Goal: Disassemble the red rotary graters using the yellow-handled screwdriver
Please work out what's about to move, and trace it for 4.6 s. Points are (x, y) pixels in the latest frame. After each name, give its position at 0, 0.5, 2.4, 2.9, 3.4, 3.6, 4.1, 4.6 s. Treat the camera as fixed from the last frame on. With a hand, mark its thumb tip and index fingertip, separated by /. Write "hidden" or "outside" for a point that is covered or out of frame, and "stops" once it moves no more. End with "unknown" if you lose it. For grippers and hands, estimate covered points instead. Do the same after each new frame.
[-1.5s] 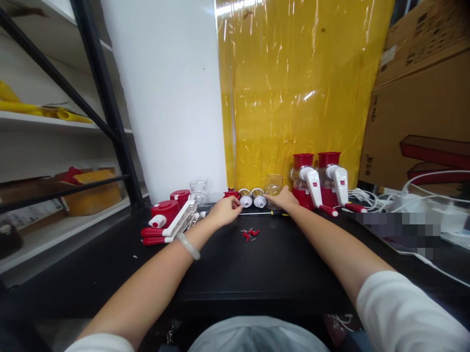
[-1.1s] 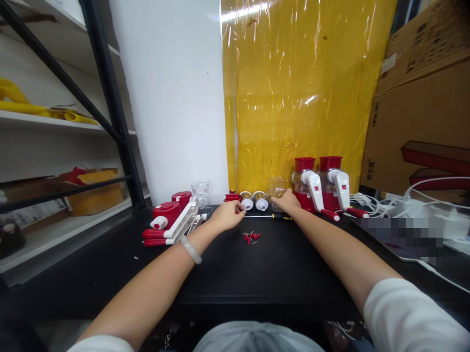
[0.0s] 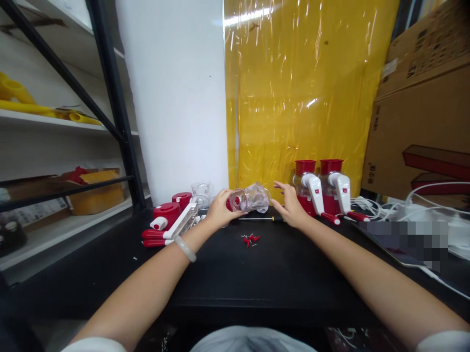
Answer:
yellow and black screwdriver: (270, 219) (272, 219) (294, 191) (291, 193) (287, 195) stops
clear plastic grater housing: (250, 199) (246, 196) (247, 205) (251, 208) (248, 210) (249, 209) (247, 211) (244, 212)
left hand: (247, 212)/(241, 193) (246, 210)/(242, 200) (238, 212)/(232, 205) (243, 216)/(237, 207) (242, 216)/(234, 210) (241, 216)/(234, 210) (240, 219)/(235, 210) (237, 219)/(237, 199)
right hand: (272, 201)/(273, 183) (284, 223)/(285, 218) (329, 180)/(329, 180) unknown

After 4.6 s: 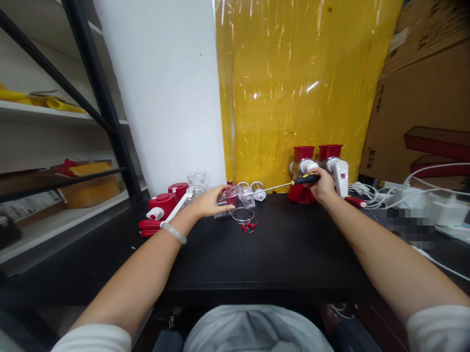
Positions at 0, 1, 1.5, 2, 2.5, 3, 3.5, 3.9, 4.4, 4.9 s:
right hand: (314, 168)/(311, 172) (311, 164)/(307, 174) (300, 177)/(303, 177) unknown

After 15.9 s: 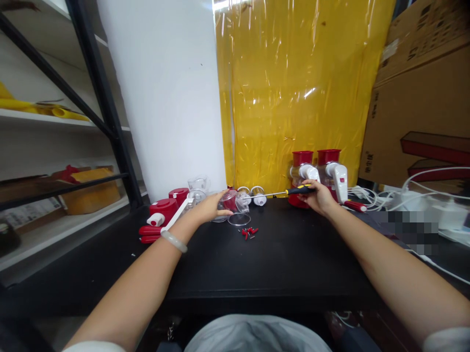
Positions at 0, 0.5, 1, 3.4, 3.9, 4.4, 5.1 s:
right hand: (308, 185)/(307, 184) (304, 189)/(304, 184) (299, 181)/(302, 182) (313, 173)/(306, 184) (301, 183)/(304, 181) stops

